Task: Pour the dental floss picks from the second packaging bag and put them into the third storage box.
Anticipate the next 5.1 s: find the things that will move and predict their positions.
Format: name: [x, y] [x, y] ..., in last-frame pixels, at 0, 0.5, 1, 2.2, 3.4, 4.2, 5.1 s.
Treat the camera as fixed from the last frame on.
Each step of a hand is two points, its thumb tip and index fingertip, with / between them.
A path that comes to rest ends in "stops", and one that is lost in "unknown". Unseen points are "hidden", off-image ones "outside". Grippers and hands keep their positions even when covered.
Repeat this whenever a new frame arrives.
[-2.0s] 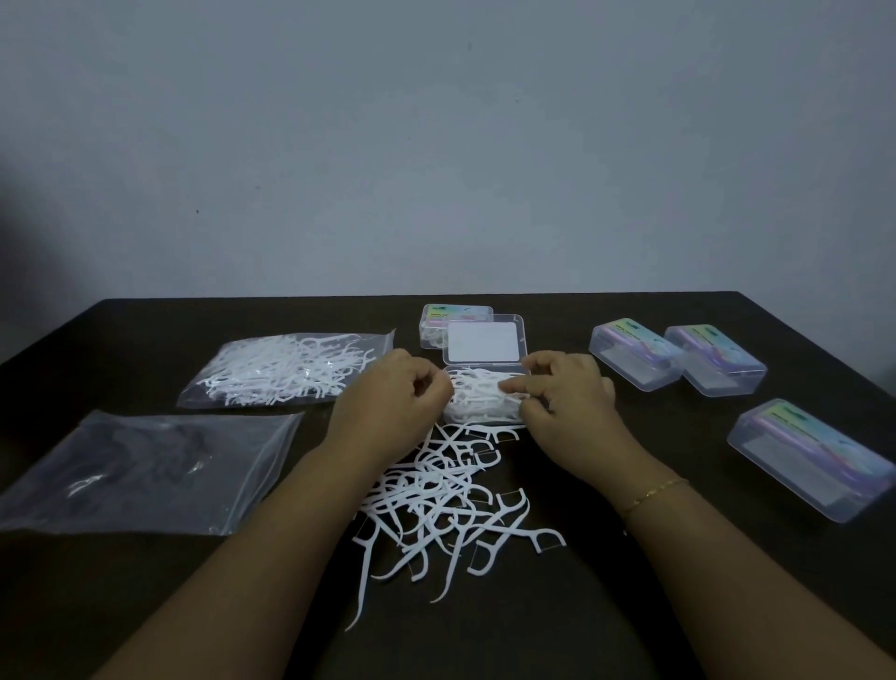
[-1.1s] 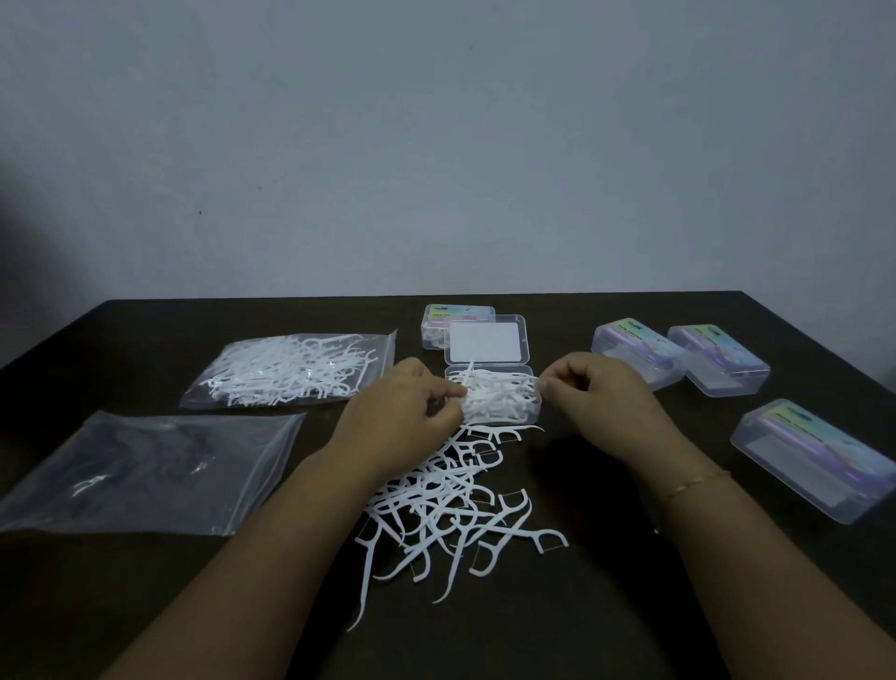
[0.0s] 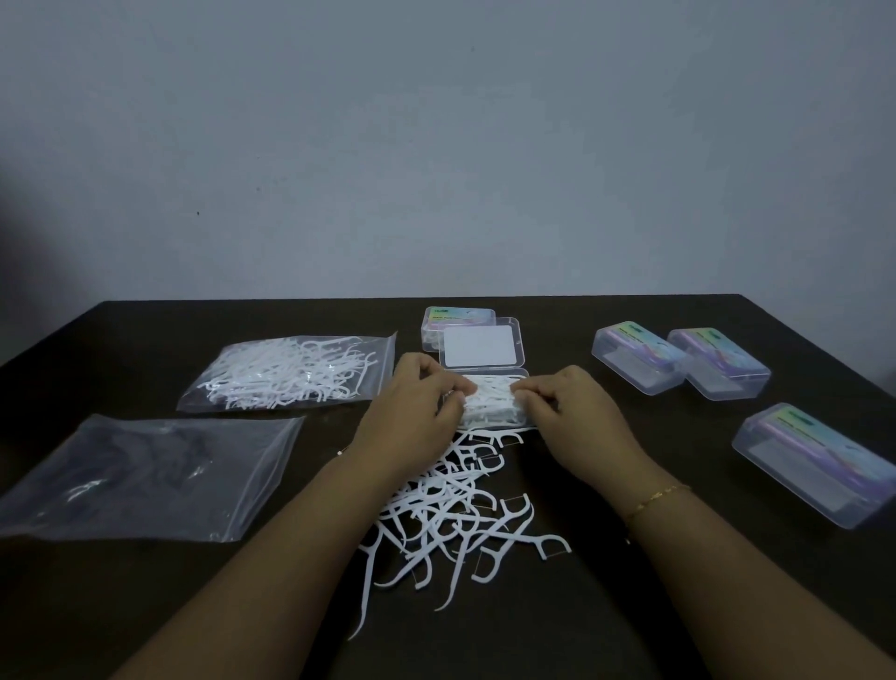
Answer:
clear plastic storage box with colorful label: [486, 393] [487, 393] [487, 390] [487, 390] [493, 387] [498, 402] [502, 404]
small bunch of white floss picks: hidden hidden [493, 437] [509, 454] hidden [533, 372] [505, 400]
left hand: [460, 382]/[474, 375] [466, 383]/[473, 361] [433, 366]/[432, 376] [414, 444]/[410, 448] [504, 394]/[466, 329] [479, 413]/[457, 342] [468, 402]/[457, 401]
right hand: [517, 386]/[508, 375] [517, 383]/[510, 377] [508, 404]/[507, 415] [528, 477]/[530, 481] [509, 463]/[513, 466] [540, 390]/[543, 393] [540, 404]/[547, 414]

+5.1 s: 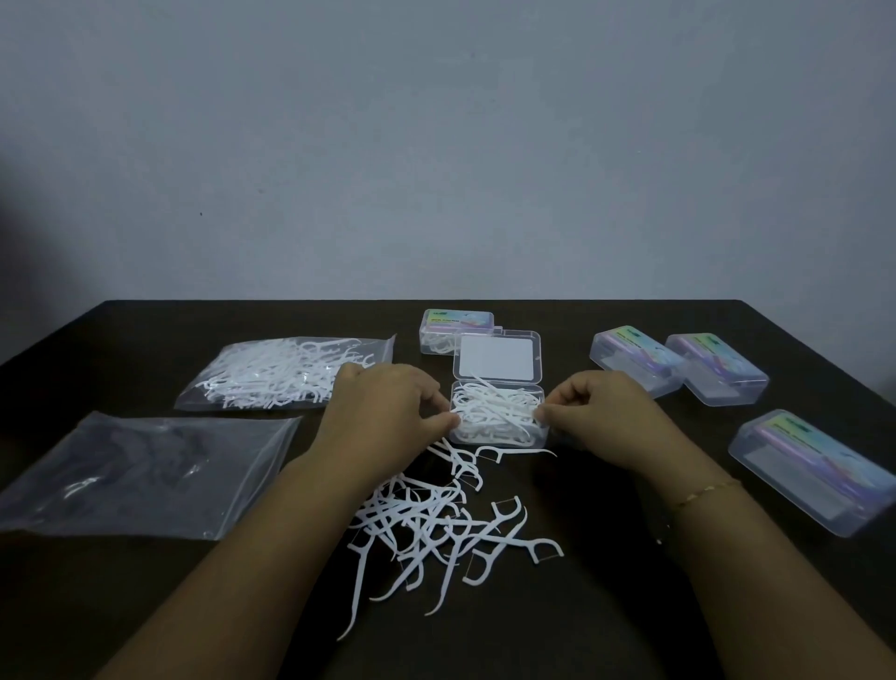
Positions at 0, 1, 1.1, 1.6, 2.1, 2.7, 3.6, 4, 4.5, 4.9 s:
white floss pick: [512, 451] [512, 451] [512, 451] [512, 451] [512, 456] [512, 456] [513, 375] [510, 399] hidden hidden
left hand: [463, 404]/[453, 403] [492, 418]/[503, 377] [489, 416]/[503, 374] [485, 419]/[476, 341] [484, 420]/[472, 337] [495, 424]/[441, 325] [500, 429]/[452, 334] [500, 432]/[457, 337] [501, 434]/[454, 337] [495, 424]/[451, 333]
right hand: [536, 407]/[542, 417] [527, 402]/[519, 398] [528, 401]/[520, 392] [520, 423]/[524, 432] [530, 458]/[529, 467] [533, 456]/[529, 467] [534, 391]/[524, 379] [527, 395]/[516, 381] [563, 350]/[564, 340] [530, 369]/[529, 376]

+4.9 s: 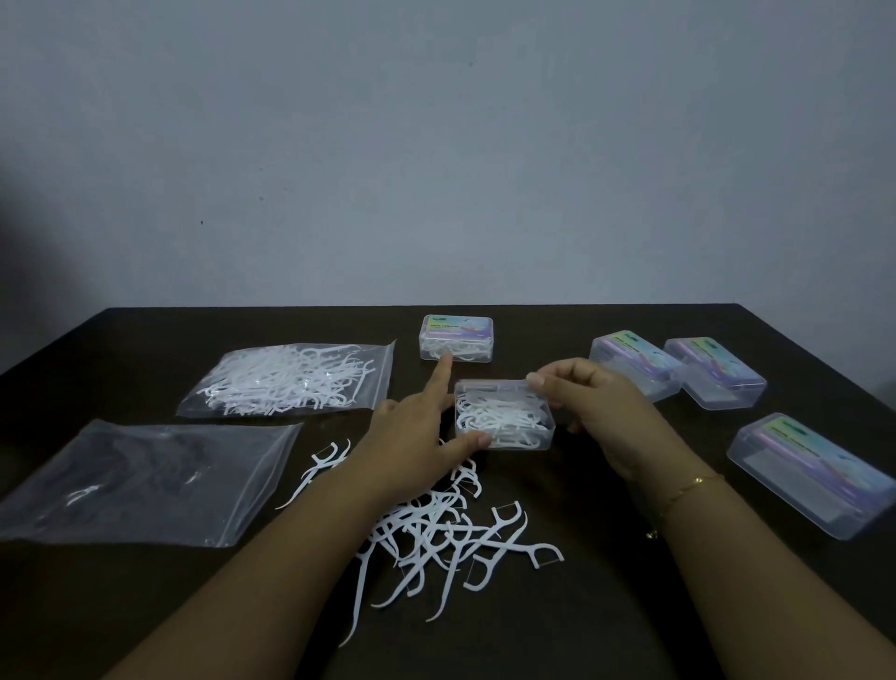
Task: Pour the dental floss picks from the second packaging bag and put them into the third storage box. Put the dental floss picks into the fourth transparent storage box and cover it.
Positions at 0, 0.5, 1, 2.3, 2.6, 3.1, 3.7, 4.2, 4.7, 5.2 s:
clear plastic storage box with colorful label: [503, 414] [492, 406] [472, 387] [444, 356] stops
clear plastic storage box with colorful label: [637, 365] [637, 365] [637, 365] [577, 379] [497, 408] [484, 407] stops
left hand: [494, 428]/[451, 338] [479, 421]/[475, 361] [453, 399]/[452, 369] [460, 408]/[472, 355] [485, 427]/[461, 342] [483, 425]/[441, 342] [484, 428]/[439, 337] [485, 429]/[439, 337] [453, 417]/[412, 356] [375, 472]/[341, 439]
right hand: [529, 374]/[527, 381] [515, 412]/[505, 399] [493, 399]/[478, 372] [550, 398]/[578, 363] [481, 420]/[486, 399] [462, 415]/[457, 388] [501, 352]/[515, 348] [512, 361]/[505, 343] [513, 412]/[503, 421] [497, 478]/[512, 426]

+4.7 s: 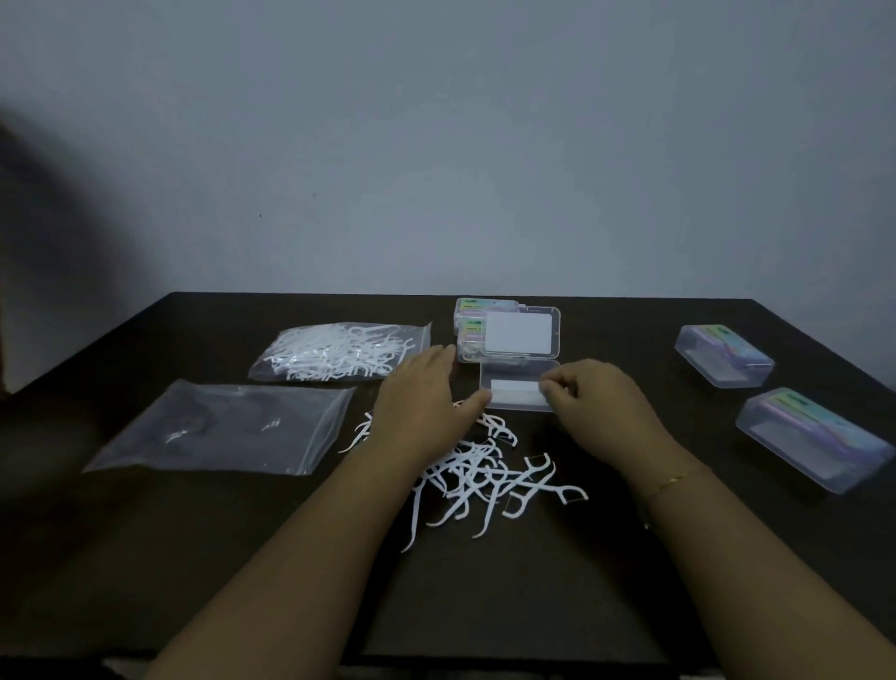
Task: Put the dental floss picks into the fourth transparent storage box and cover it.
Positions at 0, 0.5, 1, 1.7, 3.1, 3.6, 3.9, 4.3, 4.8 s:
small bunch of white floss picks: hidden hidden hidden [516, 465] [523, 353] [521, 395] [521, 395] hidden hidden
small bunch of white floss picks: hidden hidden hidden [414, 446] [474, 318] [521, 338] [516, 384] stops
left hand: [490, 382]/[453, 330] [424, 425]/[391, 400] [418, 425]/[417, 387] [406, 469]/[396, 469] [463, 332]/[460, 355] [508, 344]/[503, 331] [492, 352]/[487, 320] [433, 369]/[457, 364] [428, 399]/[470, 379]
right hand: [544, 378]/[534, 388] [531, 431]/[542, 391] [523, 469]/[530, 414] [525, 457]/[527, 456] [529, 361]/[528, 366] [563, 336]/[554, 337] [568, 330]/[562, 325] [540, 352]/[533, 337] [494, 428]/[489, 394]

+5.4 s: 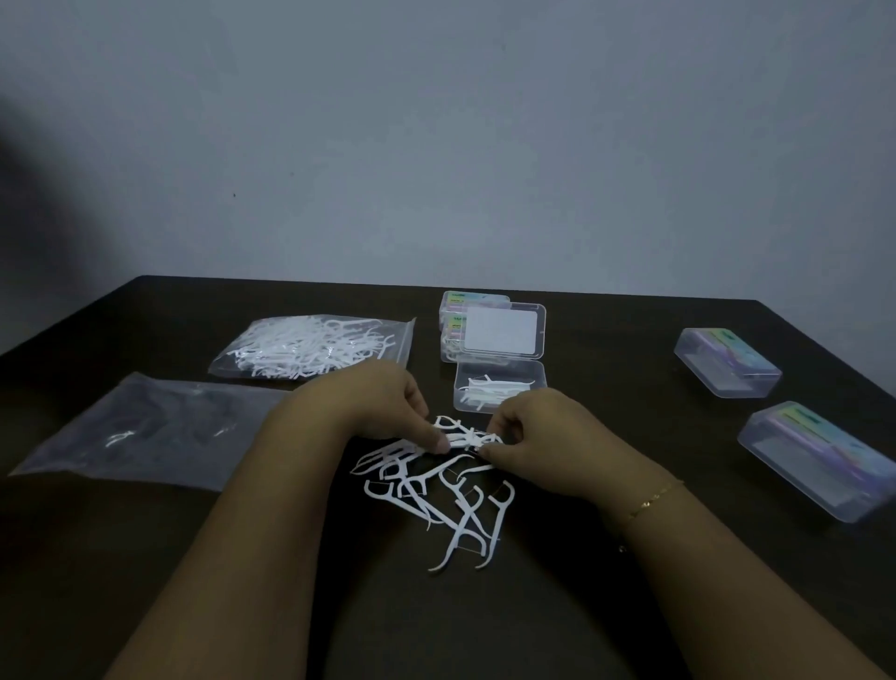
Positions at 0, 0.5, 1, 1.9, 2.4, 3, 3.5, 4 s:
small bunch of white floss picks: [476, 440] [481, 385] [492, 390] hidden hidden hidden hidden hidden
small bunch of white floss picks: [427, 444] [421, 440] [440, 435] [451, 379] [493, 310] [505, 360] [492, 389] [492, 389]
left hand: [452, 442]/[429, 422] [414, 451]/[414, 427] [427, 446]/[425, 440] [434, 387]/[437, 388] [476, 326]/[476, 308] [489, 356]/[490, 333] [468, 363]/[469, 345] [447, 441]/[425, 383]
right hand: [474, 442]/[484, 443] [498, 399]/[499, 402] [515, 369]/[517, 352] [512, 373]/[517, 360] [513, 343]/[509, 341] [516, 353]/[524, 337] [529, 367]/[522, 360] [500, 451]/[488, 427]

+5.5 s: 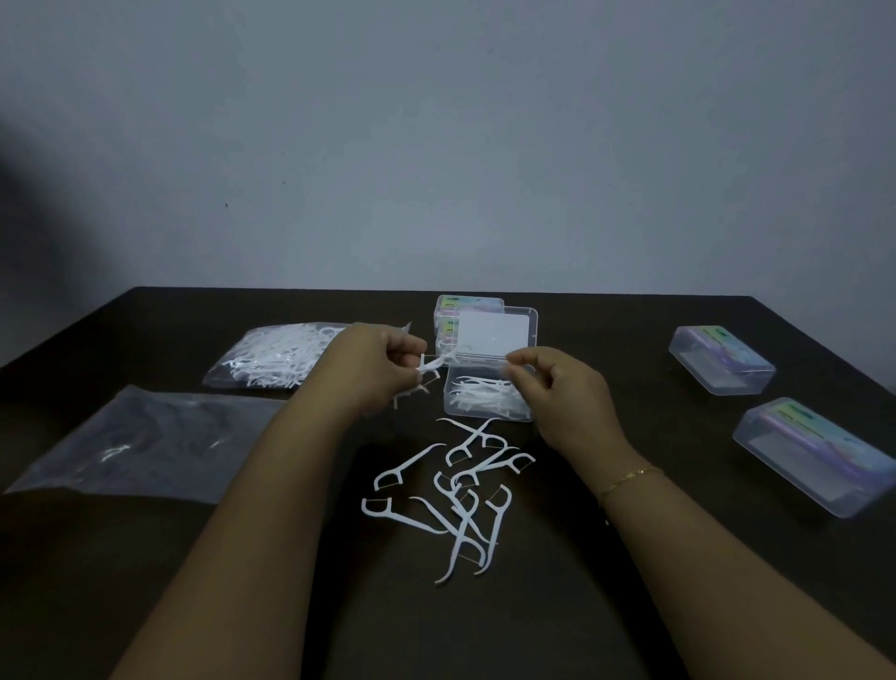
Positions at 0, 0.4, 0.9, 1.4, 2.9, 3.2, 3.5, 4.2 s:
small bunch of white floss picks: [424, 372] [430, 326] [477, 375] [479, 395] stops
small bunch of white floss picks: [406, 465] [406, 465] [406, 465] [406, 465] [400, 470] [405, 455] [401, 457] [411, 428]
left hand: [419, 370]/[428, 340] [418, 339]/[415, 304] [470, 376]/[479, 341] [438, 357]/[441, 372] [425, 471]/[411, 448] [402, 455]/[405, 448] [416, 459]/[399, 444] [415, 434]/[405, 434]
right hand: [508, 362]/[507, 350] [514, 373]/[522, 350] [504, 379]/[509, 353] [508, 377]/[506, 355] [497, 451]/[504, 465] [500, 456]/[508, 466] [496, 444]/[501, 459] [501, 457]/[507, 462]

